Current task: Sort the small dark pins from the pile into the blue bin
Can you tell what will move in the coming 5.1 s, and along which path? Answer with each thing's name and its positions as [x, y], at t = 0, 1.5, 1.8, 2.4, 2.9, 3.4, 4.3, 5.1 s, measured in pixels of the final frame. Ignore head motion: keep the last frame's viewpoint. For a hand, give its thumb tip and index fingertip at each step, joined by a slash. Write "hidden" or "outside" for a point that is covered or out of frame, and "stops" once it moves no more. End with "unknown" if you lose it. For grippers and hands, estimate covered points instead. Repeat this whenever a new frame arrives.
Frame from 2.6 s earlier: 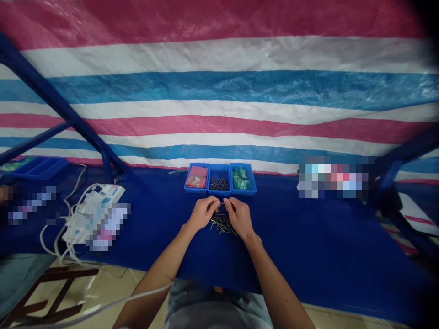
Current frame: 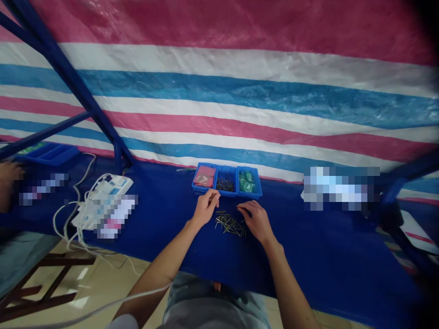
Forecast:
left hand: [219, 196]/[220, 198] [227, 205]/[226, 208] [228, 205]/[227, 209] [228, 204]/[227, 208] [228, 205]/[228, 208] [226, 202]/[223, 209] [226, 203]/[225, 208] [227, 205]/[227, 208]
right hand: [240, 208]/[236, 208] [232, 205]/[228, 206] [232, 206]/[227, 206] [233, 204]/[229, 207] [236, 203]/[235, 214] [234, 205]/[230, 207] stops

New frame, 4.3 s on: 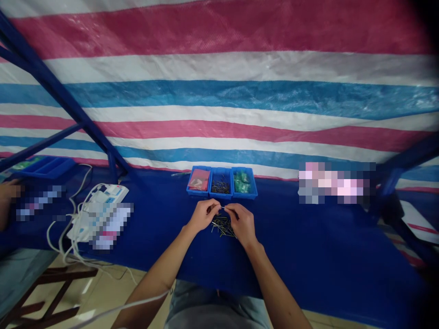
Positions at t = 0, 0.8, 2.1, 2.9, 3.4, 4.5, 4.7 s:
right hand: [228, 208]/[224, 209] [226, 209]/[222, 211] [229, 205]/[235, 219] [230, 206]/[226, 209] [231, 206]/[227, 205] [227, 208]/[223, 210] [228, 206]/[227, 214]

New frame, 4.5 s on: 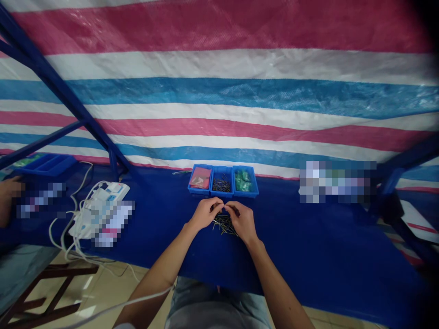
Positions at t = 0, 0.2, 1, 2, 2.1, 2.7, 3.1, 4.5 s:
small dark pin: [224, 205] [226, 205] [231, 185] hidden hidden hidden hidden hidden
small dark pin: hidden hidden hidden hidden hidden [243, 218] [222, 199] [223, 202]
left hand: [224, 205]/[225, 207] [224, 205]/[224, 208] [212, 194]/[213, 198] [218, 198]/[218, 199] [217, 197]/[217, 198] [217, 197]/[220, 197] [222, 201]/[223, 202] [223, 204]/[223, 206]
right hand: [228, 206]/[225, 208] [229, 204]/[229, 212] [236, 186]/[234, 187] [242, 238]/[248, 237] [242, 236]/[247, 235] [250, 221]/[248, 223] [226, 199]/[223, 200] [227, 205]/[222, 203]

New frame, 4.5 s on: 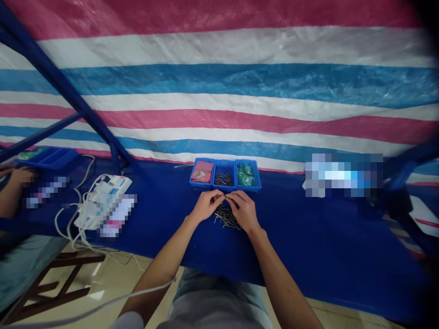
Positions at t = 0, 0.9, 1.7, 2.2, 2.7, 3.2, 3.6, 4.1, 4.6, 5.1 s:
right hand: [228, 198]/[224, 197] [228, 198]/[224, 200] [228, 197]/[228, 205] [229, 197]/[225, 198] [230, 197]/[227, 196] [229, 198]/[225, 199] [227, 198]/[223, 199] [228, 198]/[224, 200] [228, 198]/[226, 204] [229, 196]/[227, 203]

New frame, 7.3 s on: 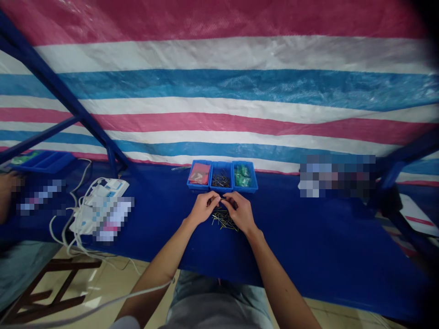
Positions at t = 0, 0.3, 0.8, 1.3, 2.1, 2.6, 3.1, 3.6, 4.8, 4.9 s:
right hand: [224, 200]/[223, 199] [226, 199]/[222, 202] [225, 199]/[223, 204] [223, 201]/[222, 199] [225, 199]/[222, 203] [226, 199]/[228, 209] [227, 198]/[230, 209] [224, 200]/[223, 199] stops

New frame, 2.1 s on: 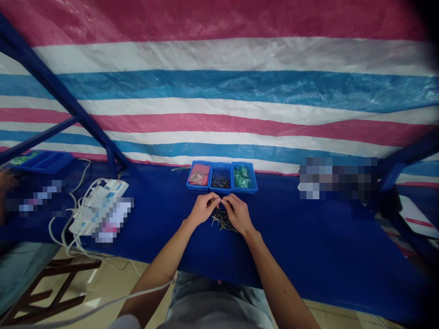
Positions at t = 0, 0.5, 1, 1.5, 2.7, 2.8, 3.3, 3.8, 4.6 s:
right hand: [224, 200]/[221, 205] [225, 200]/[227, 210] [226, 199]/[229, 211] [224, 201]/[223, 200] stops

